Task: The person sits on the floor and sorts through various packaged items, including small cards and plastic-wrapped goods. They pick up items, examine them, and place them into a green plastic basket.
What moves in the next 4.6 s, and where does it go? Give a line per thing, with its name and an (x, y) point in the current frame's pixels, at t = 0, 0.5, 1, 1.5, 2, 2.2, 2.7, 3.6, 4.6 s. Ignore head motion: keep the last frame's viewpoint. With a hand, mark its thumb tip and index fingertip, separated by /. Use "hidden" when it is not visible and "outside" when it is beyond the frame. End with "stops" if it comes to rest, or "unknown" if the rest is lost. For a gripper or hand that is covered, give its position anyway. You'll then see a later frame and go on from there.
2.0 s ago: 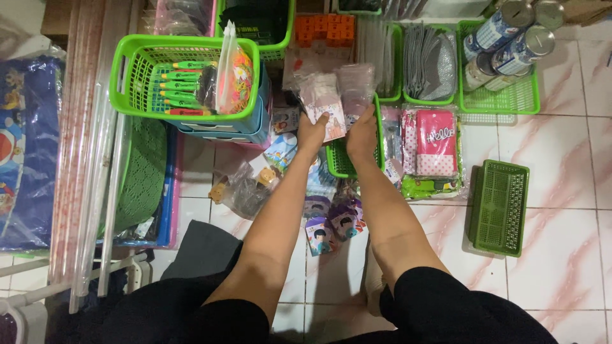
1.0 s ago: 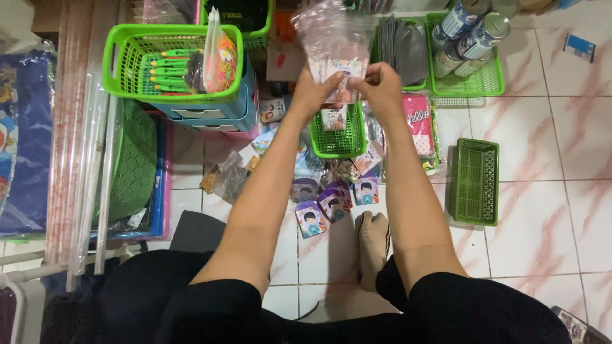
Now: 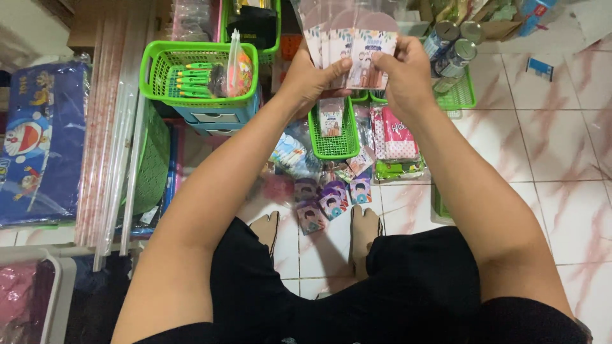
stack of pink wrapped envelopes: (352, 44) (361, 42) (366, 39) (361, 43) (359, 43) (362, 39) (366, 43) (371, 46) (373, 42)
stack of blue assorted Eid envelopes: hidden hidden hidden hidden hidden hidden (312, 30) (309, 20) (297, 19)
left hand: (349, 61)/(335, 37) (345, 54)/(342, 36) (347, 54)/(338, 32) (337, 52)/(333, 31) (329, 46)/(331, 36) (331, 50)/(327, 30) (345, 58)/(329, 31) (336, 44)/(324, 25) (328, 42)/(306, 18)
right hand: (376, 54)/(387, 38) (386, 53)/(398, 32) (398, 51)/(406, 30) (394, 48)/(399, 30) (391, 48)/(399, 28) (394, 45)/(396, 27) (385, 50)/(390, 27) (388, 50)/(395, 27) (392, 49)/(399, 22)

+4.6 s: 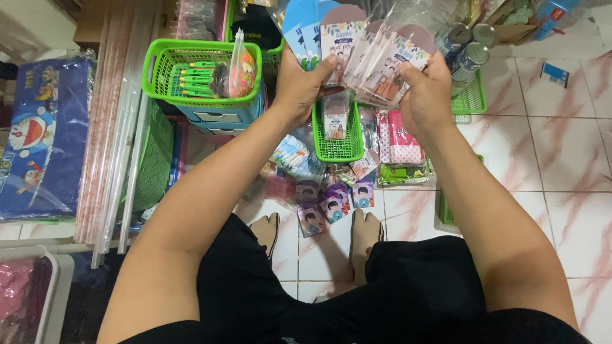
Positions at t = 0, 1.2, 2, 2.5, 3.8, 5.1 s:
stack of pink wrapped envelopes: (381, 59) (400, 59) (413, 57) (399, 62) (381, 59) (351, 53)
stack of blue assorted Eid envelopes: (304, 34) (322, 46) (342, 52) (344, 47) (329, 53) hidden
left hand: (335, 58)/(313, 34) (319, 52)/(319, 43) (337, 57)/(329, 49) (351, 67)/(340, 54) (339, 76)/(337, 74) (359, 62)/(350, 53)
right hand: (400, 66)/(408, 40) (413, 60)/(413, 42) (419, 65)/(418, 47) (404, 69)/(406, 47) (382, 69)/(403, 45) (375, 69)/(372, 60)

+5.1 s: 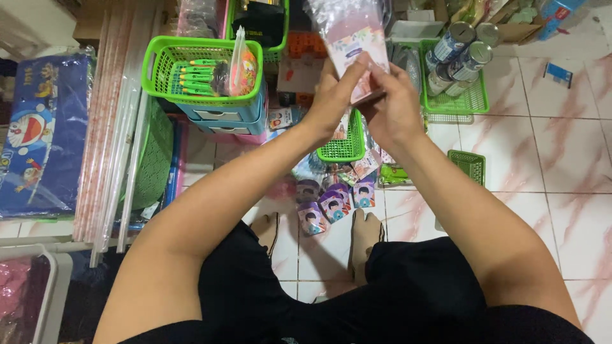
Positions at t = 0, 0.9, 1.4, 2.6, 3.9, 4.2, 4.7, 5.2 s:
stack of pink wrapped envelopes: (356, 52) (359, 67) (364, 59) (374, 59) (371, 58) (365, 64) (361, 62) (361, 68)
stack of blue assorted Eid envelopes: hidden (339, 69) hidden (327, 42) (323, 47) stops
left hand: (363, 61)/(354, 52) (382, 107)/(374, 50) (370, 73)/(380, 78) (351, 72)/(344, 53) (334, 61)/(343, 63) (336, 54)/(338, 67) (330, 48)/(327, 64) (333, 51)/(334, 67)
right hand: (379, 67)/(377, 59) (388, 70)/(359, 67) (402, 60)/(397, 52) (386, 74)/(384, 61) (370, 81)/(384, 49) (368, 84)/(384, 54) (362, 83)/(377, 51) (365, 87)/(376, 63)

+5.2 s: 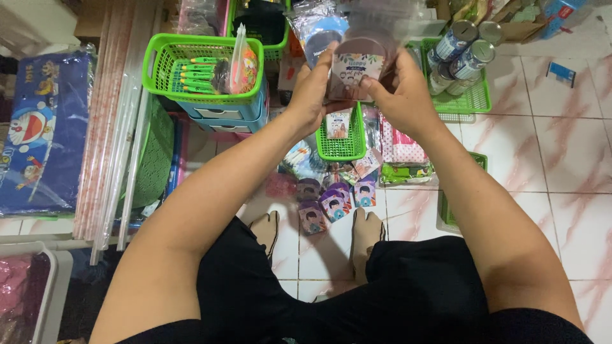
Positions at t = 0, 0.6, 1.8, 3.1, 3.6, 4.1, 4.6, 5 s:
stack of pink wrapped envelopes: (361, 61) (368, 78) hidden (341, 127) stops
stack of blue assorted Eid envelopes: (322, 43) (314, 86) (337, 140) (363, 71) (366, 65) (370, 47) (365, 56) (371, 54)
left hand: (333, 45)/(334, 61) (316, 81)/(312, 86) (330, 140)/(335, 142) (341, 50)/(352, 53) (333, 54)/(335, 42) (343, 65)/(336, 50) (352, 70)/(344, 54) (356, 71)/(348, 55)
right hand: (365, 81)/(376, 58) (375, 82)/(380, 70) (347, 159)/(361, 152) unknown

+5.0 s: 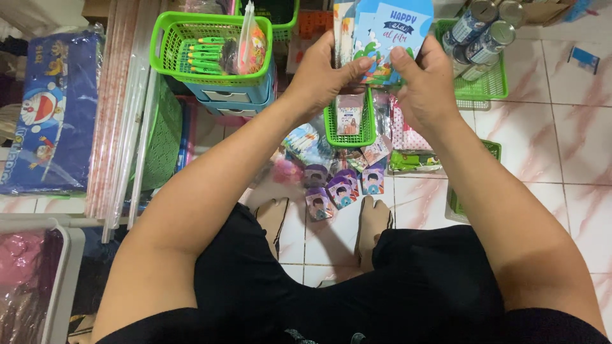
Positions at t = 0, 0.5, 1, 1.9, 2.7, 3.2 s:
left hand: (369, 60)/(361, 43) (360, 51)/(362, 48) (354, 46)/(348, 46) (358, 54)/(346, 38) (356, 55)/(355, 42) (357, 58)/(350, 36)

